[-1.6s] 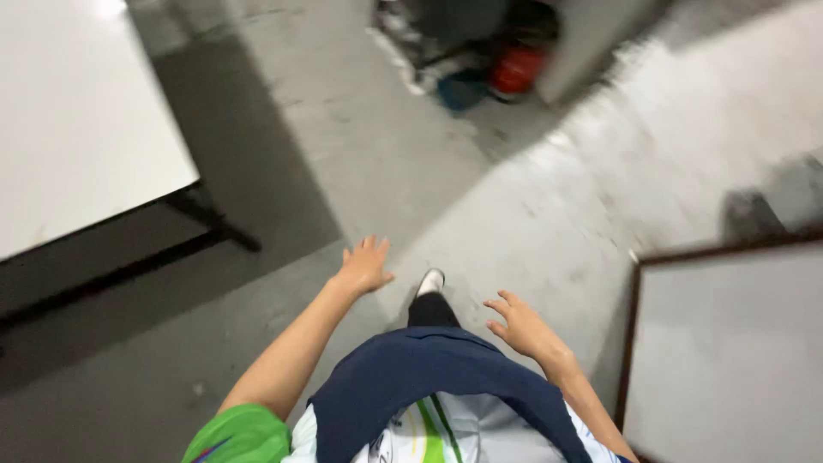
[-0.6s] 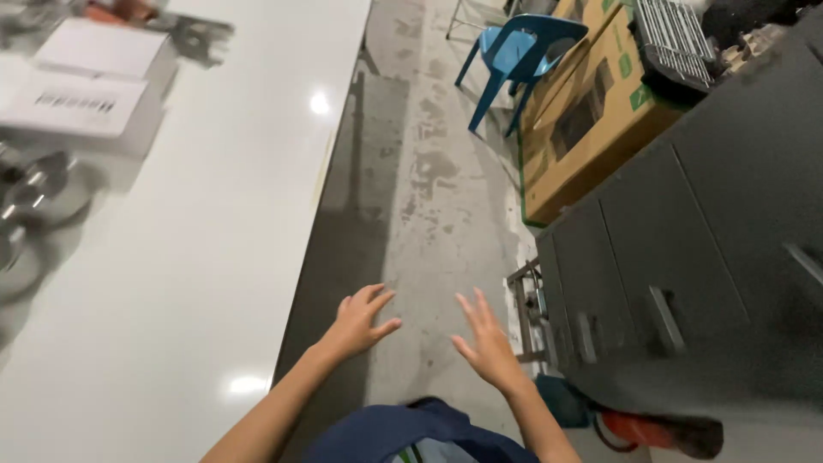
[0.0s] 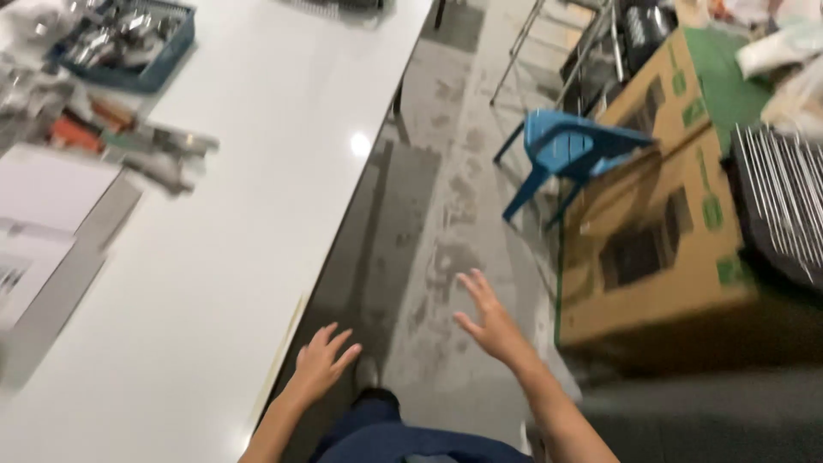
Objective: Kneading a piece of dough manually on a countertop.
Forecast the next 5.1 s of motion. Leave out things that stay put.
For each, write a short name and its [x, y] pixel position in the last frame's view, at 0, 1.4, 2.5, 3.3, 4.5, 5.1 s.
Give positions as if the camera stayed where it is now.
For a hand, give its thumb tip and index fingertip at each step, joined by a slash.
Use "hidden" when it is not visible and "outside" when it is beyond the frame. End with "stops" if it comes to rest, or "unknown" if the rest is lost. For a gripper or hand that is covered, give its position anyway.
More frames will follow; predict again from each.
left hand: [355, 351]/[347, 331] outside outside outside outside outside
right hand: [456, 318]/[462, 277] outside outside outside outside outside

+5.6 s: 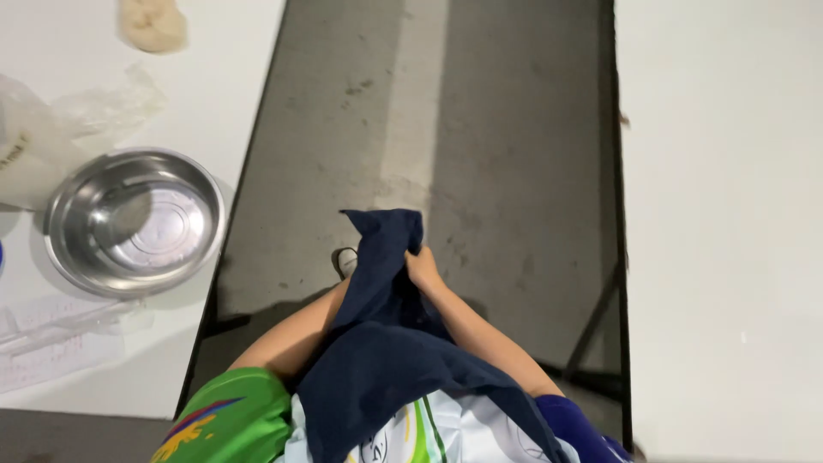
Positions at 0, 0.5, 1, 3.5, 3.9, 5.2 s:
pale piece of dough: [153, 21] [153, 21] [153, 21] [144, 69] [155, 55] [119, 57]
left hand: [390, 243]/[401, 240] [274, 139]/[268, 132] [222, 100]/[207, 93] [85, 61]/[89, 75] [135, 49]/[142, 60] unknown
right hand: [406, 243]/[404, 241] [428, 175]/[429, 175] [365, 42]/[364, 40] [82, 59]/[79, 60] [150, 58]/[158, 61] [74, 12]/[93, 23]

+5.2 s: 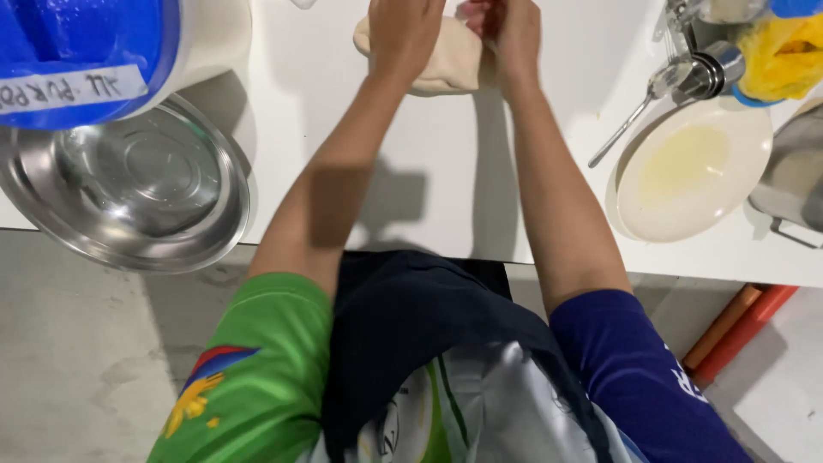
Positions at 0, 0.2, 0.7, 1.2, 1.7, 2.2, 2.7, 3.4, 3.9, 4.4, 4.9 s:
pale piece of dough: [427, 57] [434, 70] [500, 167] [497, 181] [507, 113] [499, 156] [526, 123] [593, 115] [599, 128] [568, 163] [572, 173]
right hand: outside/[482, 13] [474, 88]/[487, 58] [537, 69]/[505, 106] [486, 152]/[490, 127] [509, 12]/outside [518, 125]/[519, 129] [549, 70]/[568, 42] [633, 61]/[648, 45] [589, 138]/[608, 115] [589, 162]/[590, 156] [567, 209]/[588, 164]

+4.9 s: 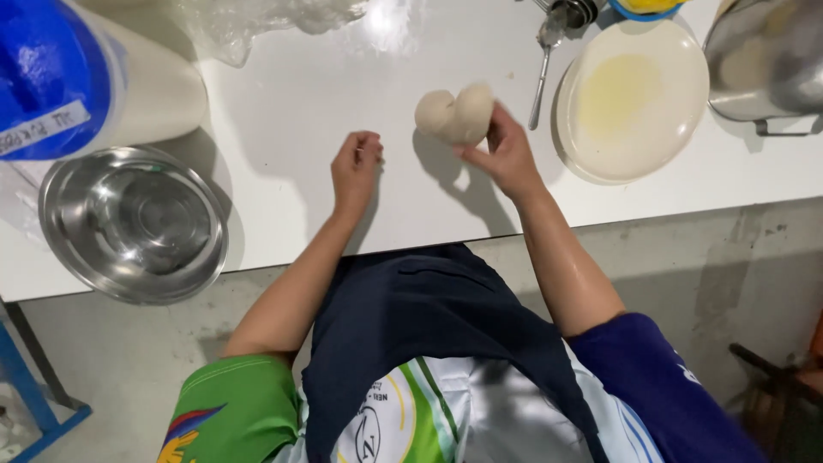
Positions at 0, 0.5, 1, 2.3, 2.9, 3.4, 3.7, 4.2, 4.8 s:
pale piece of dough: [455, 114] [405, 149] [388, 161] [400, 80] [412, 161] [415, 160] [397, 110] [396, 162] [389, 109]
left hand: [381, 143]/[385, 142] [383, 91]/[390, 113] [380, 126]/[376, 128] [418, 25]/[408, 2] [408, 208]/[406, 173] [389, 131]/[403, 141] [350, 72]/[381, 69] [379, 116]/[387, 137] [380, 37]/[366, 25]
right hand: [462, 146]/[468, 104] [423, 95]/[418, 85] [387, 129]/[387, 123] unknown

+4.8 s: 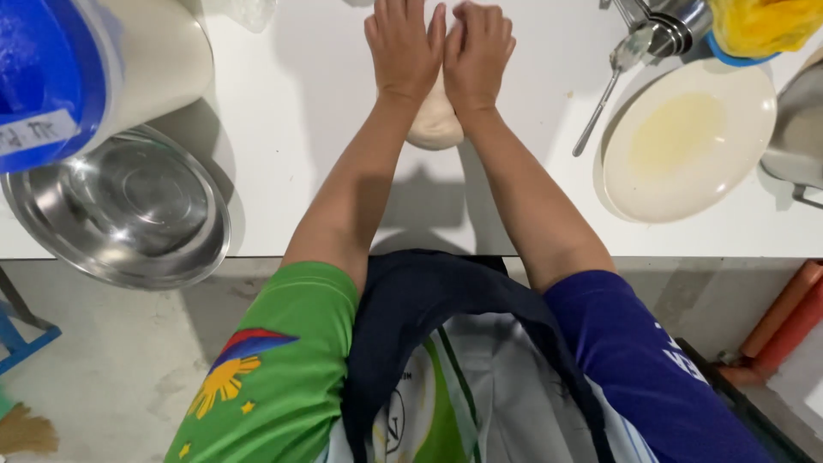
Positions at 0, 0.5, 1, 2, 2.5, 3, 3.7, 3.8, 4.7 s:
pale piece of dough: [435, 113] [430, 176] [439, 82] [449, 31] [452, 146] [448, 158] [463, 167] [459, 160] [449, 153]
crumpled clear plastic wrap: [247, 13] [247, 13] [247, 13] [247, 13] [247, 13] outside [413, 163] [402, 165] [263, 165]
left hand: [441, 26]/[427, 7] [443, 161]/[434, 125] [456, 2]/outside outside [444, 210]/[455, 166] outside [414, 153]/[404, 160] [409, 152]/[402, 159] [255, 140]/[257, 149]
right hand: [456, 34]/[456, 21] [441, 149]/[442, 142] outside outside [459, 197]/[470, 152] [498, 139]/[492, 125] [447, 208]/[450, 170] [419, 201]/[422, 159] [459, 169]/[484, 125]

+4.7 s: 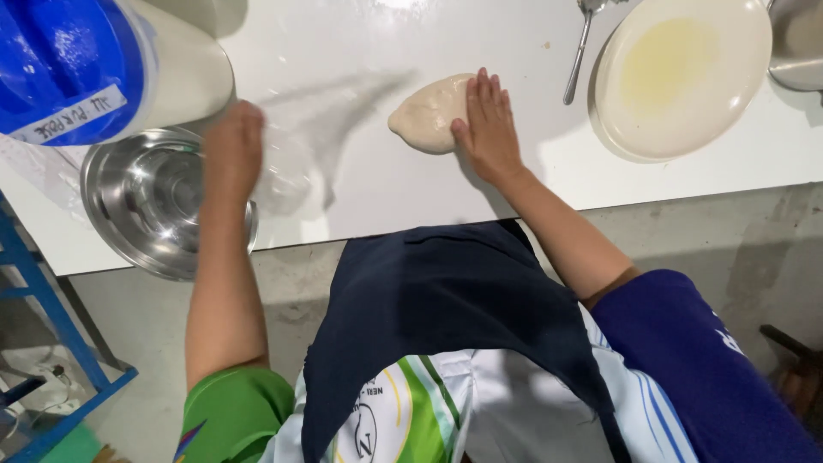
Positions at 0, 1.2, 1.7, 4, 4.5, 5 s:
pale piece of dough: [440, 113] [433, 112] [405, 99] outside outside outside
crumpled clear plastic wrap: [285, 161] [250, 104] stops
left hand: [267, 115]/[271, 127] [359, 117]/[356, 104] [361, 117]/[361, 111] outside outside outside
right hand: [451, 125]/[468, 81] [441, 97]/[456, 88] [426, 182]/[408, 147] outside outside outside

